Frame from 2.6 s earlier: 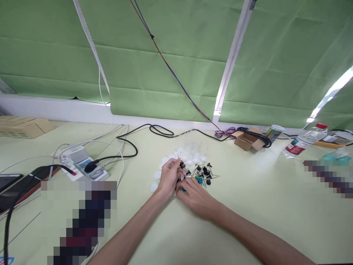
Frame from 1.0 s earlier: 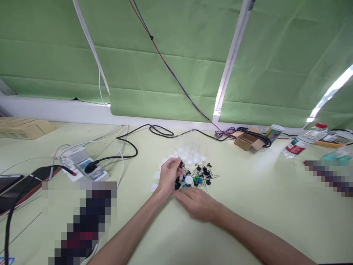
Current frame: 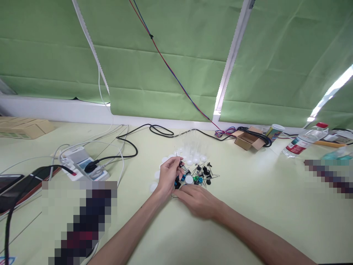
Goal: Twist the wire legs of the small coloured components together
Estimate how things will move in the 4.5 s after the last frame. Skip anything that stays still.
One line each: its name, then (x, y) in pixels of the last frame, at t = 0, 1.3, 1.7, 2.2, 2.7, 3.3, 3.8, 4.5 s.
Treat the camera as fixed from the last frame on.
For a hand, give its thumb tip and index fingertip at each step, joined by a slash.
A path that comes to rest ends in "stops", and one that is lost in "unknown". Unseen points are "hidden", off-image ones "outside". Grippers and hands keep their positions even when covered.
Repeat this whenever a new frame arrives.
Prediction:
small black component with wire legs: (181, 163) (183, 167) (186, 168) (187, 169) (187, 170) (188, 171) (189, 172) (190, 173)
thin pale component with wire legs: (173, 195) (200, 165) (199, 165) (200, 166) (201, 167) (199, 165) (197, 167) (195, 170)
left hand: (183, 157)/(183, 160) (185, 160)/(186, 164) (189, 161)/(188, 167) (190, 162)/(189, 167) (190, 162)/(189, 168) (191, 162)/(190, 169) (192, 163)/(191, 170) (194, 164)/(193, 172)
right hand: (184, 196)/(174, 194) (202, 162)/(203, 164) (202, 164)/(201, 168) (203, 162)/(201, 168) (203, 162)/(200, 167) (203, 163)/(202, 168) (200, 168)/(199, 171) (200, 172)/(196, 174)

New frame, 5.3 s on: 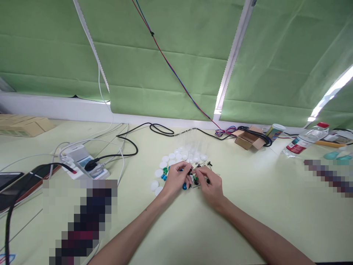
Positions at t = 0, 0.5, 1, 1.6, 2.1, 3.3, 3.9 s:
right hand: (199, 173)/(194, 173) (197, 175)/(191, 174) (197, 174)/(192, 174) (200, 171)/(196, 171) (200, 170)/(196, 171) (197, 170)/(197, 171) (197, 172)/(193, 166)

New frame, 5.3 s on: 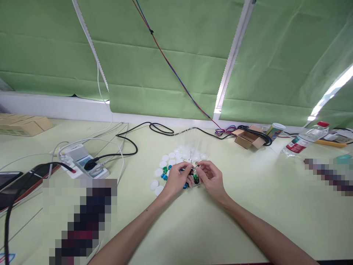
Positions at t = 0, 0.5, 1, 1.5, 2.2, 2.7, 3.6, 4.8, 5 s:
left hand: (196, 164)/(195, 170) (193, 161)/(194, 164) (195, 166)/(194, 164) (194, 166)/(192, 163) (195, 166)/(195, 164) (196, 167)/(196, 161) (197, 170)/(200, 167) (195, 165)/(194, 164) (195, 165)/(195, 164)
right hand: (198, 169)/(197, 166) (200, 165)/(199, 165) (201, 164)/(200, 166) (201, 163)/(200, 167) (202, 164)/(201, 168) (202, 163)/(203, 171) (204, 162)/(209, 174) (204, 162)/(200, 159) (204, 162)/(200, 160)

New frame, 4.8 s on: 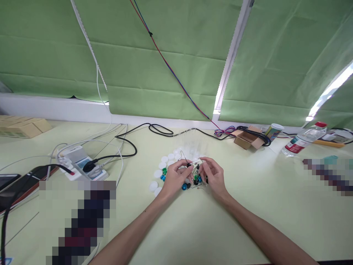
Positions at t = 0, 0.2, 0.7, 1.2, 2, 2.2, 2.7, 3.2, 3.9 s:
right hand: (203, 163)/(199, 160) (203, 163)/(199, 161) (203, 162)/(200, 161) (204, 161)/(201, 164) (204, 161)/(204, 167) (204, 161)/(205, 168) (205, 161)/(206, 170) (205, 160)/(207, 171) (206, 160)/(205, 168)

